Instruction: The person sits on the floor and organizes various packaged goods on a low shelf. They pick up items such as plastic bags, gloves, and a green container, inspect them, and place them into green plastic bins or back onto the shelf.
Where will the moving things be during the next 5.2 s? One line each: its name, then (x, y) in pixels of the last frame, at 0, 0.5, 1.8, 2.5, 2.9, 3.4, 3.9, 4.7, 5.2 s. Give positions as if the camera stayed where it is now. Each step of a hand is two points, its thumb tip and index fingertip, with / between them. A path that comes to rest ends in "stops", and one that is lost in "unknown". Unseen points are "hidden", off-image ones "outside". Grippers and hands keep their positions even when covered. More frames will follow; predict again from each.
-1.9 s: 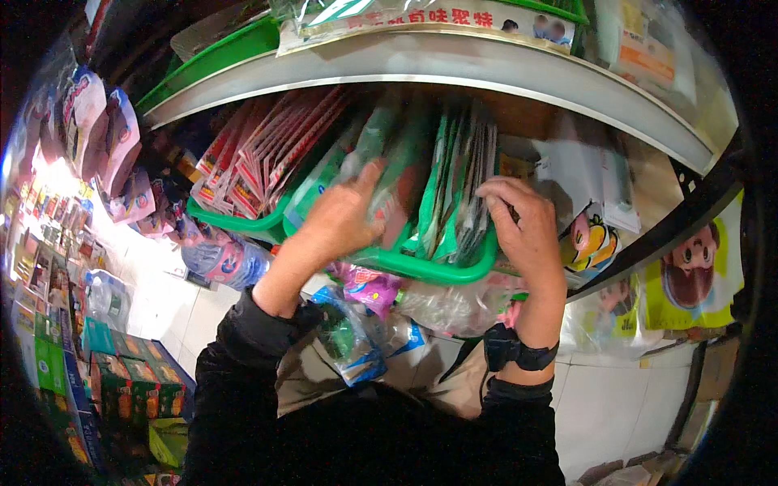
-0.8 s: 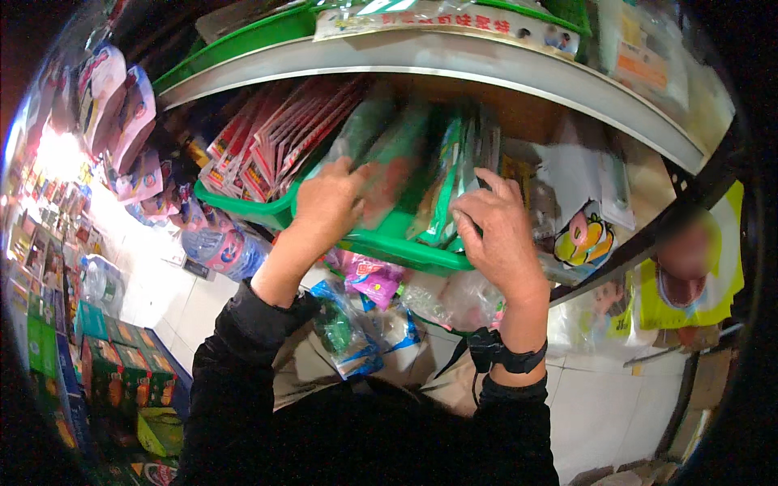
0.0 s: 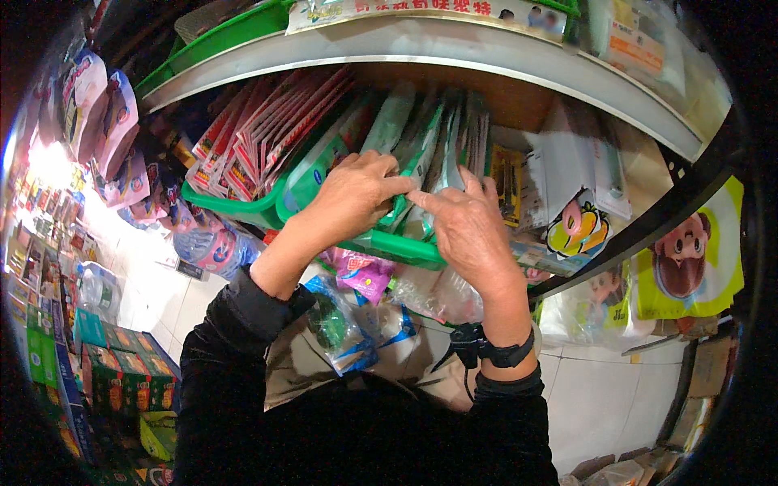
bunch of clear and green glove packets: (387, 131) (341, 121) (347, 131) (350, 128) (356, 127) (354, 128) hidden hidden hidden
green packet with white printed back: (413, 164) (387, 156) (394, 150) (395, 149) (398, 149) (398, 150) hidden hidden hidden
stack of green and white packets: (457, 152) (453, 156) (457, 145) (452, 152) (452, 147) (448, 171) (447, 179) stops
left hand: (378, 201)/(408, 183) (320, 186)/(339, 176) (352, 201)/(370, 187) (360, 204)/(378, 185) (358, 203)/(376, 185) (361, 206)/(379, 187) (341, 216)/(351, 194) (222, 261)/(228, 253) (239, 258)/(244, 253)
right hand: (441, 213)/(417, 194) (446, 213)/(432, 195) (401, 222)/(397, 195) (422, 209)/(424, 193) (419, 208)/(419, 189) (474, 169)/(474, 161) (444, 234)/(432, 225) (416, 334)/(418, 333) (418, 328)/(423, 318)

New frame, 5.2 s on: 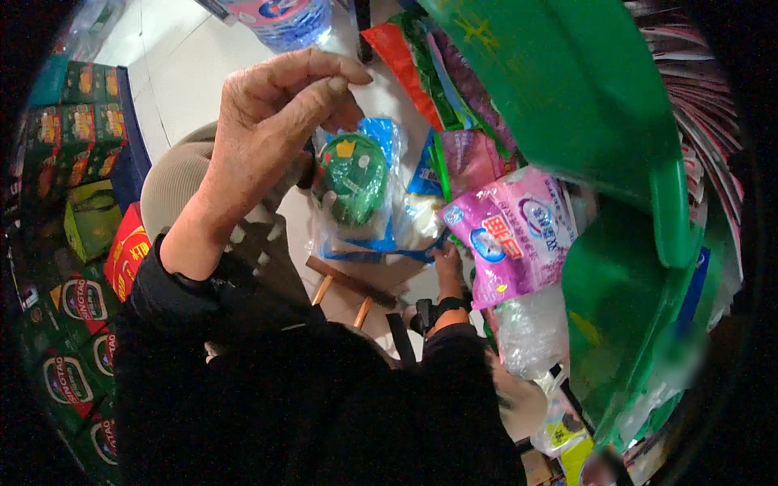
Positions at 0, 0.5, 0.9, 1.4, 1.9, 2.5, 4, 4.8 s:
blue and white glove packet: (423, 209) (393, 230) (420, 239) (417, 328) (575, 469) outside (638, 481) (684, 356)
bunch of clear and green glove packets: hidden (708, 294) (708, 294) (708, 294) (708, 294) (708, 294) (726, 286) (734, 268)
green packet with white printed back: hidden hidden (692, 358) (692, 358) hidden hidden (707, 345) (709, 336)
left hand: (338, 85)/(359, 77) (318, 109)/(334, 107) (323, 104)/(341, 103) (351, 94)/(371, 93) (345, 90)/(365, 86) (341, 101)/(363, 98) (663, 298)/(681, 284) (666, 286)/(689, 282)
right hand: (432, 246)/(443, 237) (413, 243)/(419, 240) (424, 253)/(428, 245) (446, 356)/(441, 345) outside unknown

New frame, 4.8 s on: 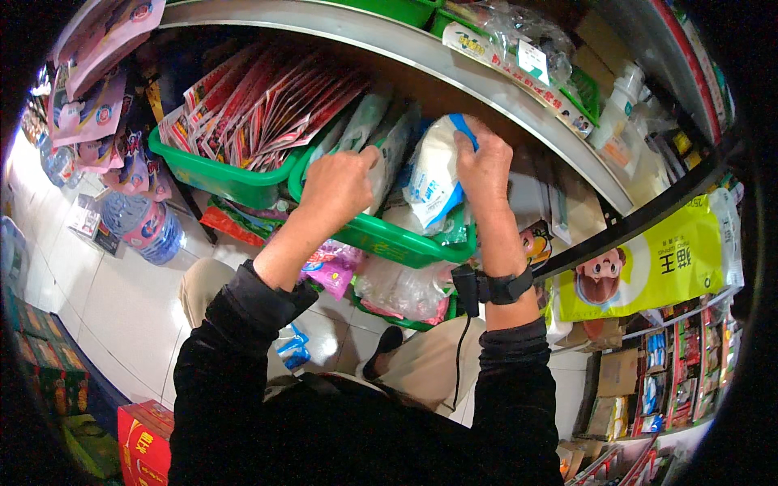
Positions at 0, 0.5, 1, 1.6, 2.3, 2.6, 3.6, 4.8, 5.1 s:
blue and white glove packet: (438, 173) (434, 162) (412, 179) (415, 177) (422, 179) stops
bunch of clear and green glove packets: (362, 128) (366, 128) (366, 123) (367, 125) (382, 138) (376, 151) stops
green packet with white printed back: (391, 152) (395, 149) (394, 145) (394, 148) (404, 156) (405, 164) hidden hidden hidden
stack of green and white packets: (447, 225) (447, 225) (447, 225) (454, 162) (450, 187) stops
left hand: (360, 178)/(369, 162) (363, 180)/(371, 164) (363, 181)/(372, 165) (365, 184)/(374, 166) (375, 205)/(393, 169) (365, 208)/(382, 174) (144, 219)/(153, 209) (168, 223)/(172, 220) (188, 252)/(211, 237)
right hand: (455, 138)/(460, 122) (455, 136)/(457, 117) (429, 183)/(429, 153) (432, 199)/(434, 168) (413, 250)/(397, 238) (444, 278)/(436, 266) (289, 326)/(293, 305) (277, 318)/(270, 304) (320, 321)/(303, 296)

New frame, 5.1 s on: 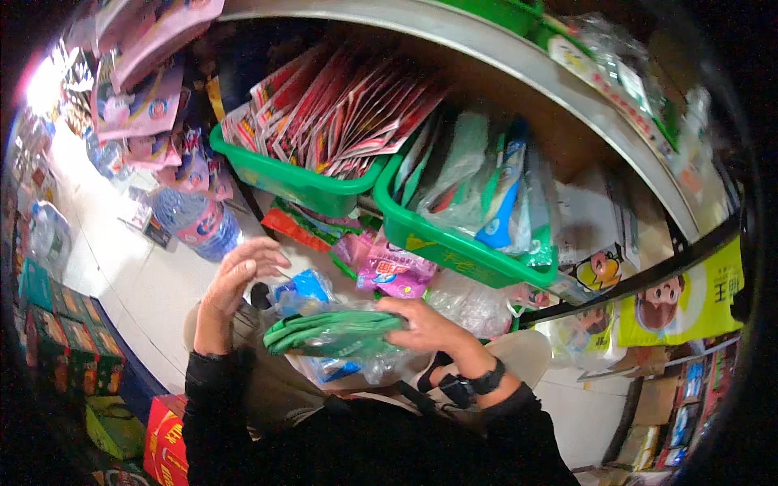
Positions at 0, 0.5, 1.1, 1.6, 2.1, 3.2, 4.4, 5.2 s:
blue and white glove packet: (507, 188) (507, 188) (507, 188) (507, 188) (508, 175) (495, 182) (495, 215) (495, 215)
green dinosaur item in clear wrap: (334, 333) (402, 310) (629, 301) (613, 269) (616, 256) (559, 221) (556, 230) (556, 230)
stack of green and white packets: (535, 207) (535, 207) (535, 207) (545, 193) (520, 174) (517, 172) (516, 196) (516, 196)
left hand: (253, 261)/(277, 245) (310, 351)/(318, 271) (377, 325)/(386, 298) (540, 286)/(563, 265) (518, 240)/(520, 223) (516, 245)/(511, 233) (447, 306)/(459, 303) (303, 279)/(300, 282)
right hand: (388, 338)/(373, 311) (472, 344)/(472, 284) (638, 334)/(651, 310) (627, 288)/(636, 270) (632, 272)/(640, 255) (580, 197)/(581, 181) (520, 276)/(518, 257) (512, 228)/(506, 221)

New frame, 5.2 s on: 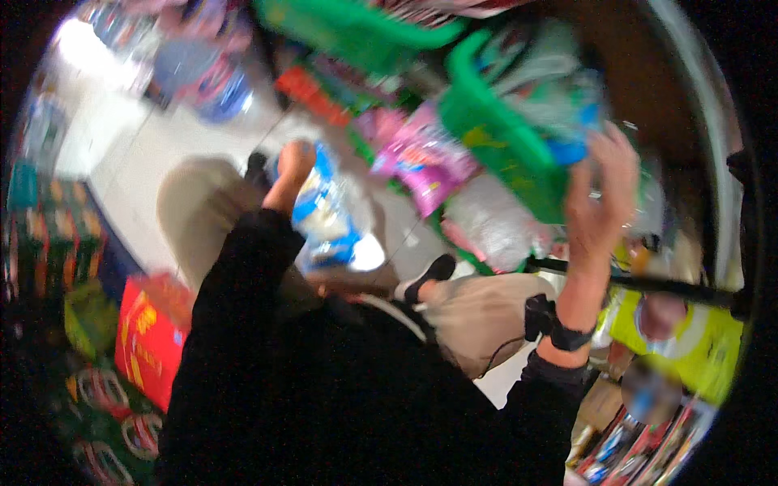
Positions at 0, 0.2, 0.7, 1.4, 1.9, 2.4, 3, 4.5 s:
blue glove packets in clear bag: (323, 209) (321, 203) (325, 205) (329, 163) (291, 150) (389, 157) (368, 209) (408, 238)
left hand: (317, 151)/(312, 155) (289, 178)/(283, 179) (314, 211)/(307, 210) (328, 171)/(329, 173) (229, 185)/(243, 147) (232, 223)/(229, 145) (241, 133)/(205, 111) (373, 260)/(361, 190)
right hand: (591, 167)/(589, 156) (460, 263)/(455, 251) (400, 255)/(397, 249) (399, 250)/(396, 242) (404, 247)/(396, 209) (433, 210)/(427, 175) (411, 245)/(407, 233) (462, 249)/(499, 221)

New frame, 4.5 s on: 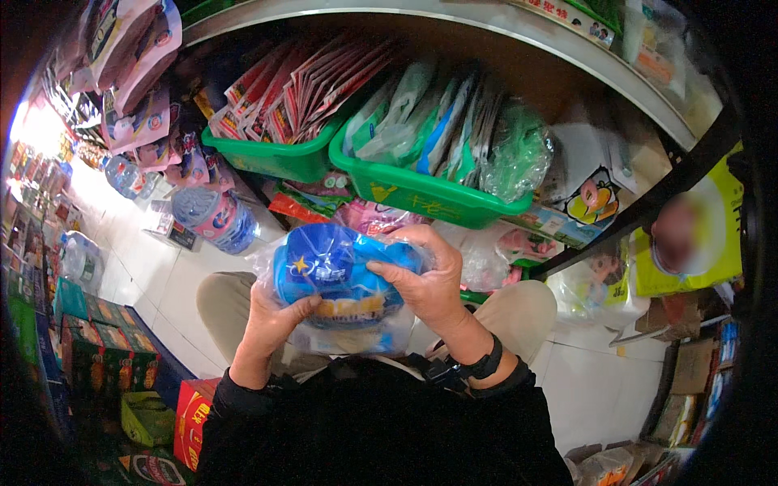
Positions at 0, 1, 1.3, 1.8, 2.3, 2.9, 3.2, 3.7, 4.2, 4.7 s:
blue glove packets in clear bag: (344, 282) (369, 189) (388, 152) (386, 167) (376, 151) (365, 130) (363, 138) (411, 137) (392, 125) (399, 130)
stack of green and white packets: (472, 140) (494, 103) (501, 110) (501, 121) stops
left hand: (322, 303)/(306, 261) (334, 185)/(336, 160) (363, 135)/(369, 121) (360, 131)/(360, 108) (353, 127)/(354, 113) (335, 102)/(338, 89) (334, 108)/(340, 97) (436, 89)/(435, 70) (415, 56)/(412, 45) (430, 57)/(437, 44)
right hand: (368, 271)/(388, 240) (457, 169)/(463, 154) (473, 179)/(472, 174) (474, 184)/(464, 170) (477, 193)/(474, 191) (482, 192)/(475, 194) (480, 194)/(474, 192) (475, 191)/(474, 193) (474, 200)/(472, 195) (474, 205)/(471, 196)

